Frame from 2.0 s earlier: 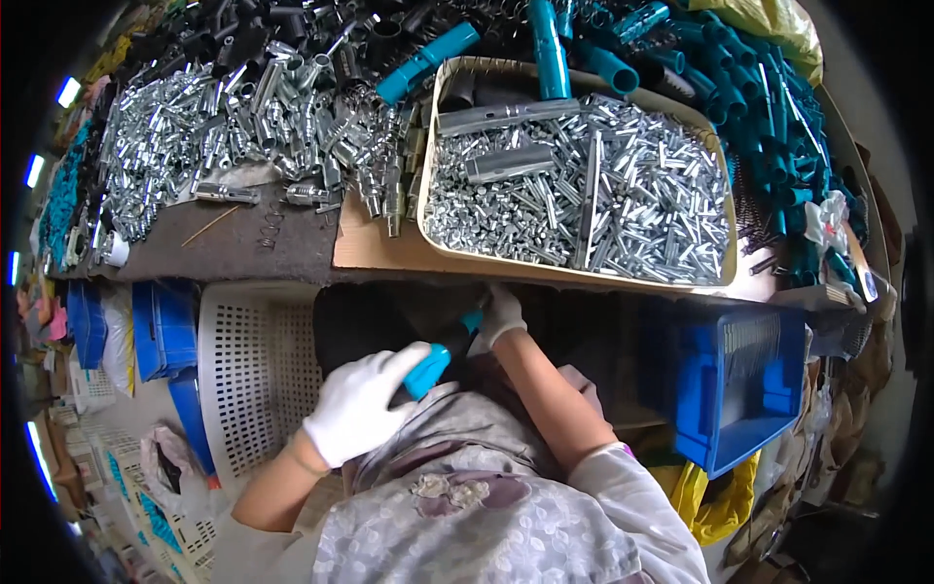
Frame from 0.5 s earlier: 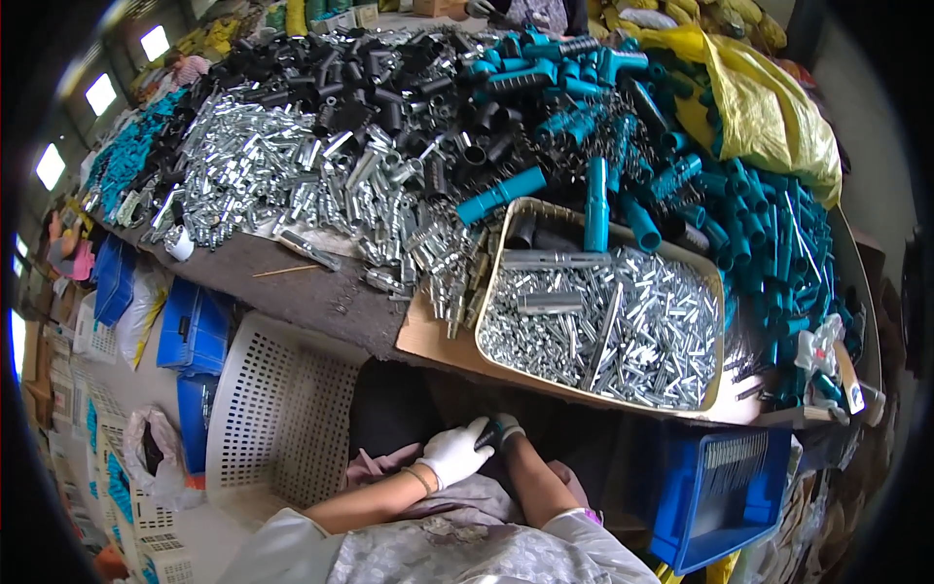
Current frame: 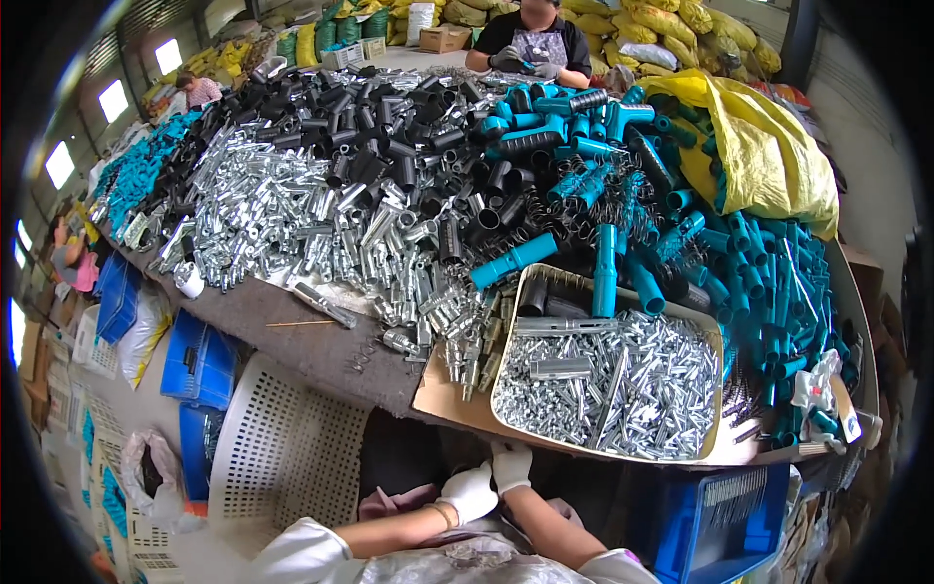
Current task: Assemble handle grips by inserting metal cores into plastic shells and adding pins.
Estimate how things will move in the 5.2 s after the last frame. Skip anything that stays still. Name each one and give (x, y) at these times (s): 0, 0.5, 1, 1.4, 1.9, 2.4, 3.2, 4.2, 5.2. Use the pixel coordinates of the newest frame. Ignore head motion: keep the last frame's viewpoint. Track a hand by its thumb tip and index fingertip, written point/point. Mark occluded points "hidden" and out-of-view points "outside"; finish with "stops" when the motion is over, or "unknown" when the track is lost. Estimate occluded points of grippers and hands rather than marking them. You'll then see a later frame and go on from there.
assembled teal and black handle: hidden hidden hidden (413, 459) (335, 443) hidden hidden hidden hidden
silver metal core tube: (559, 326) (559, 326) (559, 326) (559, 326) (559, 326) (559, 326) (562, 319) (338, 463) (510, 550)
left hand: (495, 487)/(489, 473) (500, 487)/(493, 477) (499, 485)/(496, 473) (407, 493)/(403, 449) (334, 461)/(333, 459) (356, 473)/(358, 477) (480, 438)/(492, 421) (341, 479)/(334, 451) (508, 564)/(533, 540)
right hand: (489, 441)/(491, 439) (487, 443)/(488, 440) (491, 445)/(495, 436) (555, 451)/(539, 440) (554, 466)/(539, 457) (510, 498)/(495, 488) (598, 321)/(602, 307) (366, 349)/(364, 341) (509, 561)/(508, 514)

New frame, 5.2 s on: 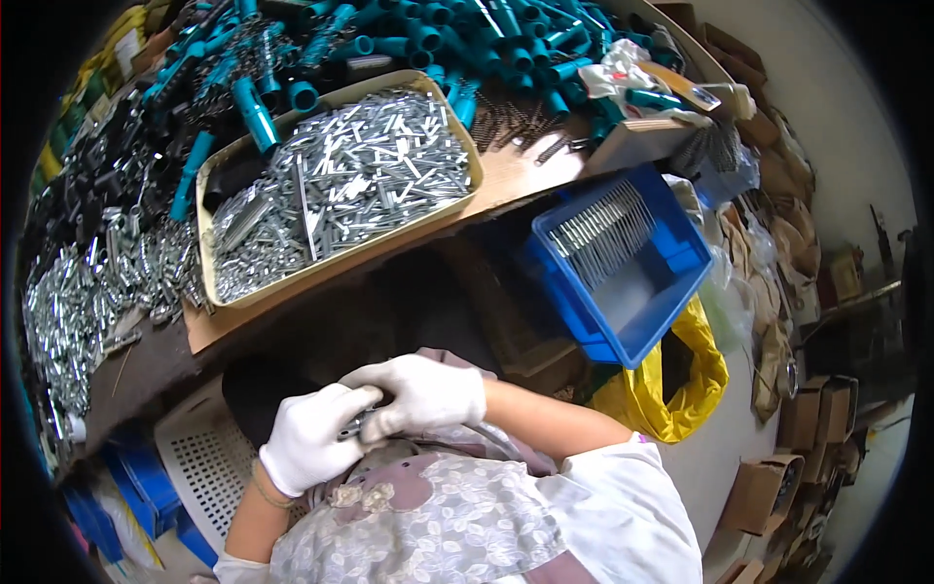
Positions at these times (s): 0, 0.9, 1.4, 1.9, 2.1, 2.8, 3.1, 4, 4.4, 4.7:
silver metal core tube: (355, 423) (372, 401) (358, 395) (322, 378) (285, 391) (295, 398) (313, 422) (293, 420) (252, 404) (265, 401)
short wide coil spring: hidden (401, 382) (387, 370) (332, 336) (293, 346) (307, 355) (328, 396) (295, 399) (264, 370) (273, 372)
thin metal rod: hidden hidden hidden (365, 377) (347, 393) (357, 381) (405, 344) (308, 373) hidden hidden
left hand: (379, 439)/(373, 398) (380, 417)/(372, 385) (368, 410)/(357, 376) (343, 408)/(313, 363) (306, 412)/(279, 375) (313, 415)/(285, 381) (328, 435)/(307, 403) (314, 425)/(293, 399) (282, 417)/(251, 390) (284, 419)/(259, 392)
right hand: (375, 435)/(348, 388) (580, 237)/(587, 233) (593, 234)/(599, 228) (389, 371)/(387, 356) (352, 400)/(338, 378) (372, 377)/(372, 370) (425, 337)/(422, 330) (311, 384)/(300, 363) (258, 331)/(257, 336) (274, 335)/(268, 346)

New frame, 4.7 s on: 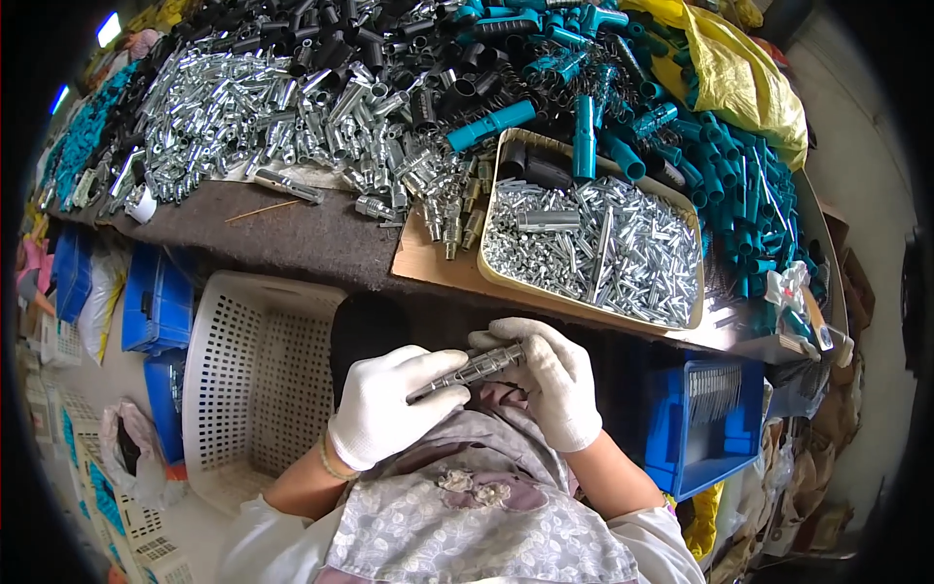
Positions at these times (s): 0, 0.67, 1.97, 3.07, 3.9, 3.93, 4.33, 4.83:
silver metal core tube: (464, 374) (423, 369) (475, 419) hidden hidden hidden hidden hidden
short wide coil spring: (501, 359) (469, 345) hidden hidden hidden hidden hidden hidden
teal plastic tube shell: (490, 126) (484, 131) (538, 412) (519, 391) (501, 392) (498, 392) (488, 390) (480, 398)
left hand: (455, 395)/(454, 360) (433, 387)/(420, 351) (497, 442)/(502, 391) (495, 419)/(511, 372) (490, 415)/(503, 371) (491, 415)/(504, 370) (482, 409)/(495, 366) (481, 414)/(492, 374)
right hand: (534, 334)/(491, 329) (509, 126)/(501, 122) (544, 430)/(551, 398) (554, 253)/(560, 253) (537, 394)/(541, 385) (536, 395)/(539, 386) (521, 395)/(522, 385) (516, 399)/(522, 384)

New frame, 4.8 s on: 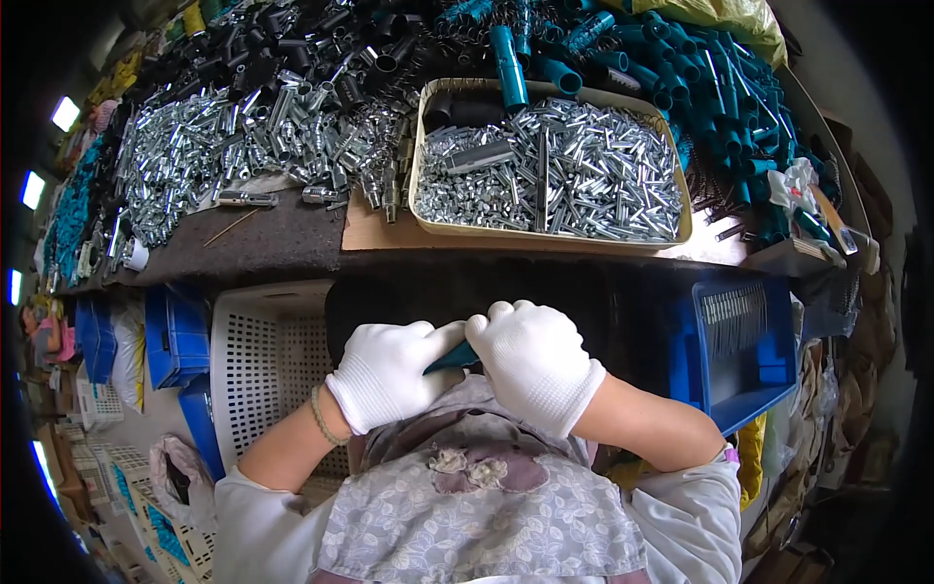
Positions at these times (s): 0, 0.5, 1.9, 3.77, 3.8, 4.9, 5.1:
silver metal core tube: hidden hidden (421, 354) hidden hidden (404, 378) (416, 378)
teal plastic tube shell: (455, 356) (471, 369) (401, 258) (471, 324) (471, 323) (422, 284) (429, 281)
left hand: (458, 374)/(462, 330) (453, 395)/(469, 349) (380, 272)/(416, 256) (447, 359)/(440, 288) (445, 359)/(441, 294) (399, 302)/(422, 277) (405, 303)/(427, 275)
right hand: (493, 352)/(497, 335) (487, 386)/(490, 364) (499, 157)/(506, 151) (481, 253)/(483, 234) (483, 220)/(490, 205) (476, 262)/(476, 253) (436, 303)/(435, 293)

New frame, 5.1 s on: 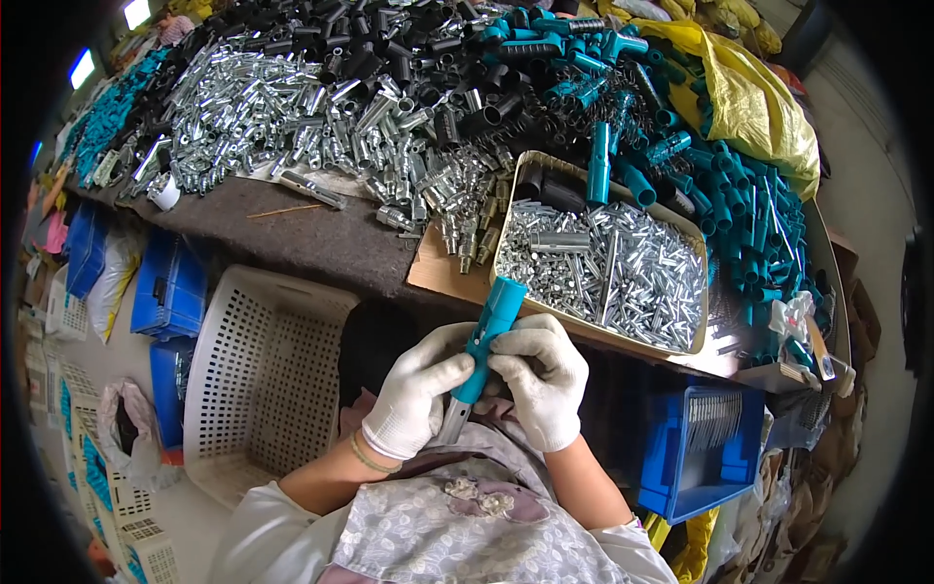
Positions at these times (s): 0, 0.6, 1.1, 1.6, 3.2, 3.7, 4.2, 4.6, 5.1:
silver metal core tube: (452, 422) (421, 425) (394, 426) (414, 413) hidden hidden hidden hidden hidden
teal plastic tube shell: (489, 339) (489, 340) (408, 336) (442, 331) (493, 410) (475, 415) (449, 412) (459, 416) (466, 395)
black plastic grip sleeve: hidden hidden hidden (524, 273) (530, 393) (511, 397) (490, 397) (503, 409) (512, 384)
long dark coil spring: hidden hidden hidden hidden hidden hidden (542, 413) (555, 401) (544, 366)
left hand: (467, 354)/(480, 330) (464, 368)/(483, 337) (378, 355)/(412, 328) (423, 344)/(442, 322) (518, 437)/(513, 387) (500, 439)/(490, 379) (486, 438)/(481, 374) (487, 440)/(496, 379) (502, 425)/(506, 356)
right hand: (490, 360)/(494, 352) (469, 359)/(476, 331) (432, 146)/(469, 125) (529, 302)/(534, 250) unknown

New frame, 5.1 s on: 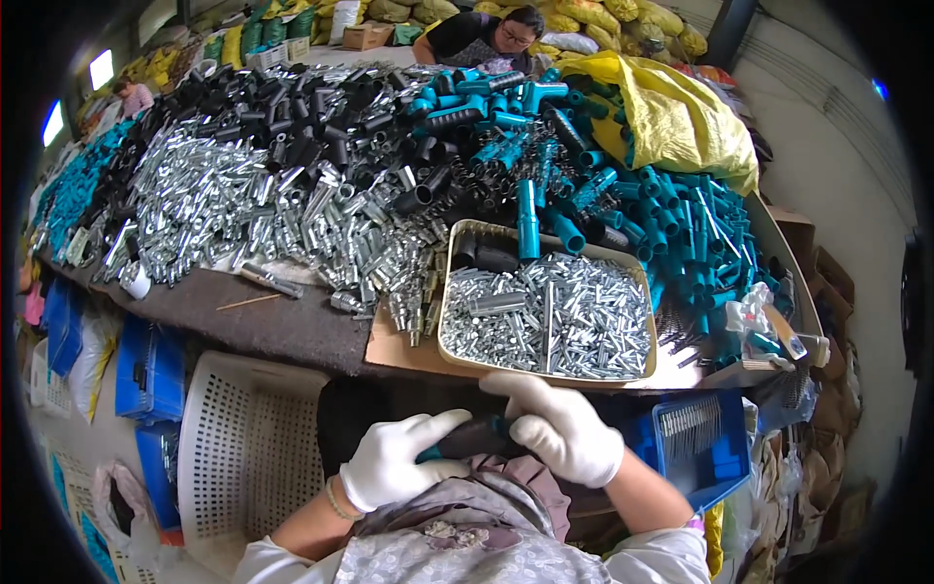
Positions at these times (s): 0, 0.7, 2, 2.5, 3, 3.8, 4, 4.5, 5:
teal plastic tube shell: (432, 454) (452, 392) (435, 471) (405, 477) hidden hidden hidden hidden hidden
black plastic grip sleeve: (473, 438) (439, 402) (476, 457) (443, 478) (451, 474) (423, 476) (386, 436) (410, 476) hidden
long dark coil spring: (499, 417) (478, 377) hidden hidden hidden hidden hidden hidden hidden
teal pistol-grip handle: hidden hidden (562, 400) (533, 443) (524, 489) (489, 468) (457, 421) (499, 471) (475, 492)
left hand: (471, 476)/(463, 415) (456, 433)/(435, 382) (470, 487)/(464, 432) (433, 506)/(440, 463) (422, 493)/(431, 448) (407, 484)/(407, 468) (409, 467)/(400, 448) (419, 479)/(409, 459) (424, 465)/(425, 455)
right hand: (512, 421)/(499, 376) (596, 133)/(591, 130) (612, 385)/(542, 402) (514, 487)/(482, 474) (517, 444)/(485, 436) (523, 456)/(495, 426) (534, 465)/(492, 427) (557, 446)/(511, 434) (461, 467)/(455, 456)

